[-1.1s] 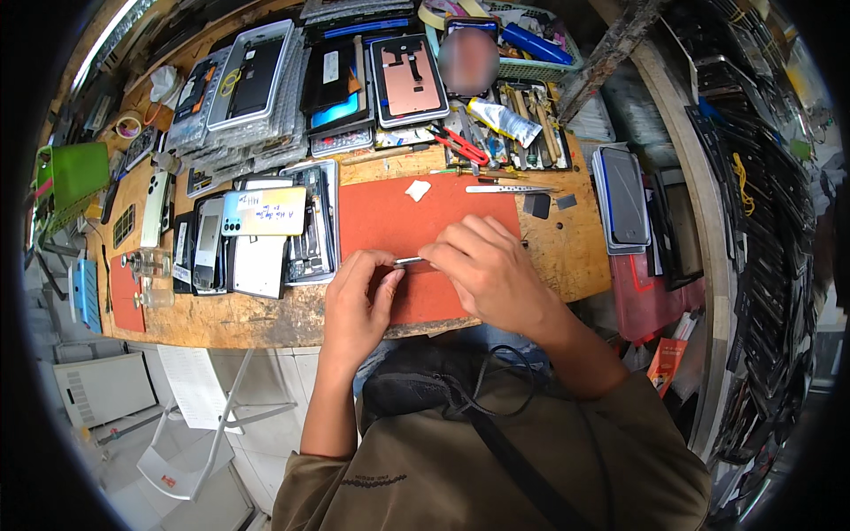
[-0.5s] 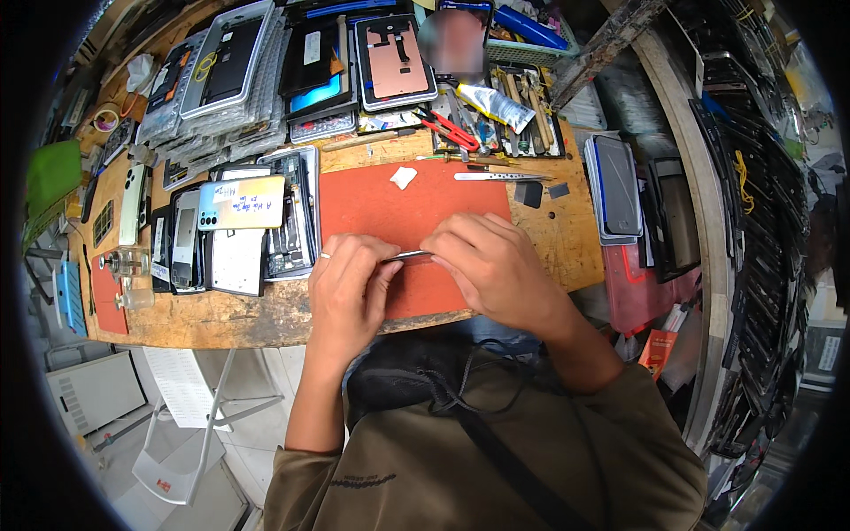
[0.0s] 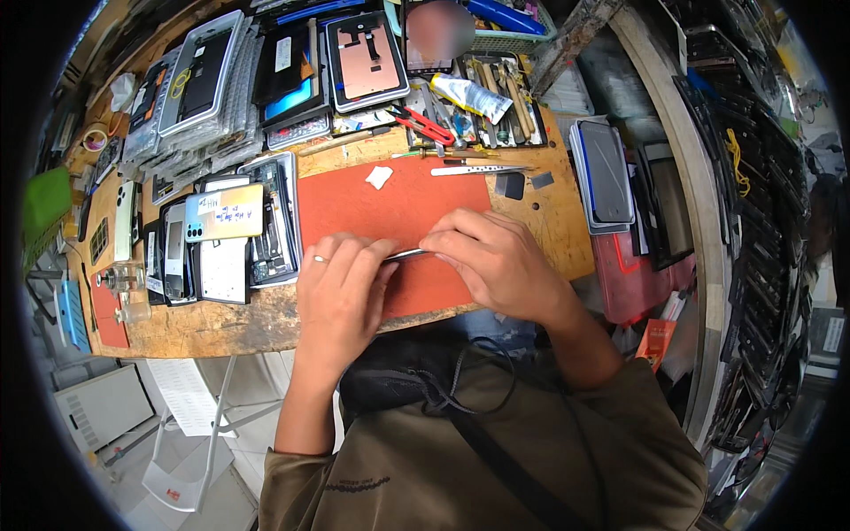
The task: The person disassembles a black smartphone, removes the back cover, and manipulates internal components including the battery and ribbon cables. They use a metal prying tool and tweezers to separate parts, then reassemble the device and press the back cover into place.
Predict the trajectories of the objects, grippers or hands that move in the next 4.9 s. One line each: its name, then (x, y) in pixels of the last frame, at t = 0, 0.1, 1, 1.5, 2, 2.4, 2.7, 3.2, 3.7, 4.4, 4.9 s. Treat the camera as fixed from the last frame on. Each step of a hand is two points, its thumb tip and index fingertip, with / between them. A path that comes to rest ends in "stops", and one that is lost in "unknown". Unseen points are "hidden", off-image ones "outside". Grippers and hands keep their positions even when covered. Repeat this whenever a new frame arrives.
black Oppo smartphone: (406, 254) (414, 251) (450, 251) (456, 252) (458, 251) (473, 250) (468, 251) (406, 257) (369, 249) (385, 259) (394, 263)
left hand: (386, 274)/(390, 257) (398, 267)/(403, 253) (431, 262)/(441, 248) (442, 257)/(449, 246) (446, 261)/(437, 242) (458, 260)/(463, 246) (443, 260)/(444, 253) (393, 258)/(385, 250) (311, 229)/(306, 201) (367, 235)/(353, 207) (391, 248)/(371, 225)
right hand: (454, 260)/(433, 245) (450, 258)/(432, 249) (465, 254)/(466, 248) (470, 256)/(474, 249) (482, 253)/(493, 241) (483, 253)/(494, 244) (475, 256)/(490, 240) (422, 264)/(430, 244) (383, 299)/(372, 290) (399, 276)/(364, 250) (412, 265)/(364, 247)

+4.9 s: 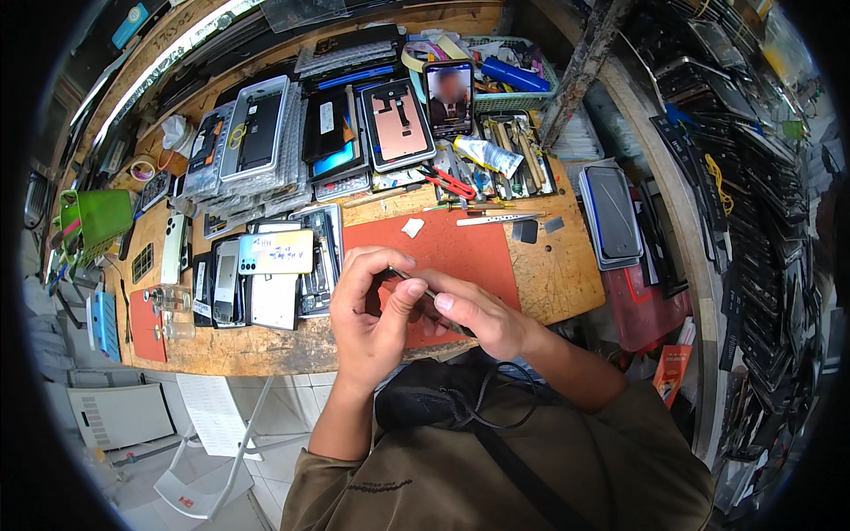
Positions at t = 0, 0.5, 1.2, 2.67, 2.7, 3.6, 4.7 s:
black Oppo smartphone: (425, 295) (459, 274) (447, 294) (448, 306) stops
left hand: (422, 282)/(407, 264) (385, 262)/(374, 213) (423, 309)/(393, 227) (417, 312)/(395, 244) (417, 311)/(395, 243) (417, 310)/(394, 243) (427, 325)/(394, 247)
right hand: (440, 297)/(400, 284) (492, 242)/(426, 269) (480, 254)/(416, 293) (483, 268)/(419, 305) stops

